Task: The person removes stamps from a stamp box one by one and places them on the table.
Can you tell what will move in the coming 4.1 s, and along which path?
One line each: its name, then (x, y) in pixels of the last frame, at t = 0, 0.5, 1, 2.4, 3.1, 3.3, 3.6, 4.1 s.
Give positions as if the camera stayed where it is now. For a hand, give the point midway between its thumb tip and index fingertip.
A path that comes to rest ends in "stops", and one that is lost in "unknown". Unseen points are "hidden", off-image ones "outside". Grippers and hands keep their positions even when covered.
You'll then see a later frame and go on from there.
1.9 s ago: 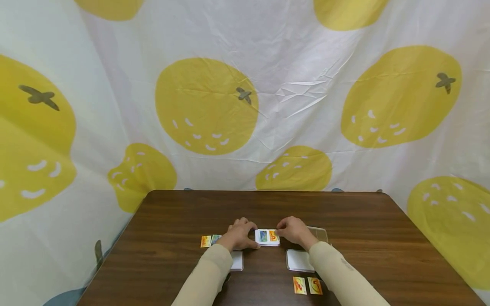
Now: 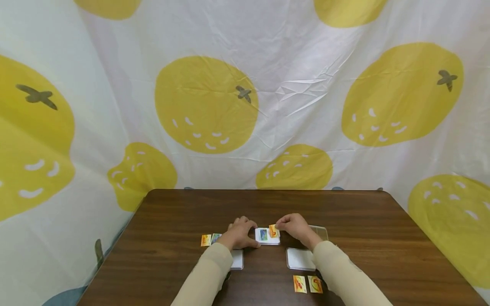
orange and yellow stamp: (273, 230) (277, 229) (276, 233) (270, 247) (271, 253) stops
right hand: (277, 223) (279, 222) (279, 225) (274, 238) (275, 244) stops

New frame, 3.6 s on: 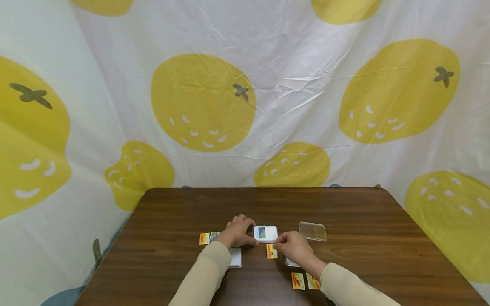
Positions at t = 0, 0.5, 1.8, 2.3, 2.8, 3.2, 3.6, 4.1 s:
right hand: (276, 241) (275, 241) (278, 227) (275, 218) (270, 215) (268, 219) (267, 220) (266, 222)

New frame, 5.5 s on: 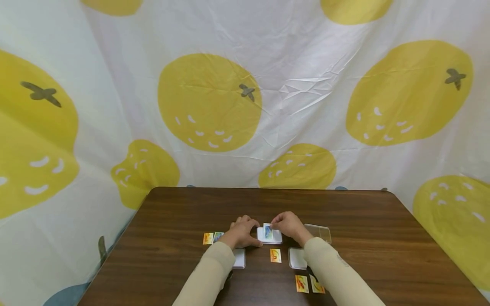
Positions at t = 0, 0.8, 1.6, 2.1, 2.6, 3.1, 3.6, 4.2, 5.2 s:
blue stamp with white border: (267, 230) (269, 229) (271, 234) (266, 247) (264, 253) stops
right hand: (273, 223) (274, 221) (276, 227) (271, 239) (269, 241) (270, 243) (270, 241) (274, 234) (293, 220)

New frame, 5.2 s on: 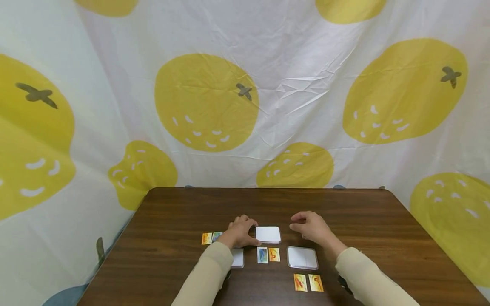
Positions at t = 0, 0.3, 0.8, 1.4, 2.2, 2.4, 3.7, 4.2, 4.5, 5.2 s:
clear plastic stamp box lid: (314, 232) (314, 232) (314, 232) (313, 233) (314, 232) (314, 232) (313, 231) (304, 230) (297, 228) (281, 228)
left hand: (262, 230) (261, 230) (262, 230) (261, 230) (261, 230) (261, 230) (262, 229) (273, 220) (278, 220) (277, 224)
right hand: (292, 219) (297, 218) (301, 219) (308, 223) (314, 225) (314, 227) (313, 228) (306, 225) (300, 223) (286, 224)

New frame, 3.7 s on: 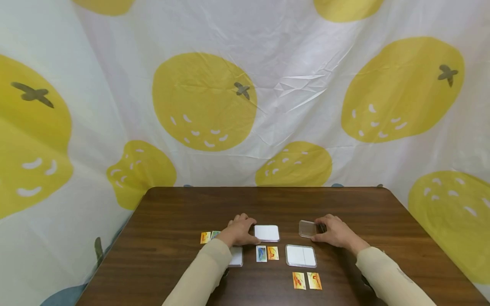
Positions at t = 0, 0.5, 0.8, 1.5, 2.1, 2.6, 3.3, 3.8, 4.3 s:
clear plastic stamp box lid: (312, 229) (303, 228) (296, 226) (280, 226) (271, 223) (266, 226) (266, 231) stops
left hand: (261, 228) (271, 219) (276, 219) (276, 223) (267, 220) (261, 223) (260, 227) stops
right hand: (312, 227) (304, 224) (298, 222) (285, 222) (281, 220) (274, 222) (273, 226) stops

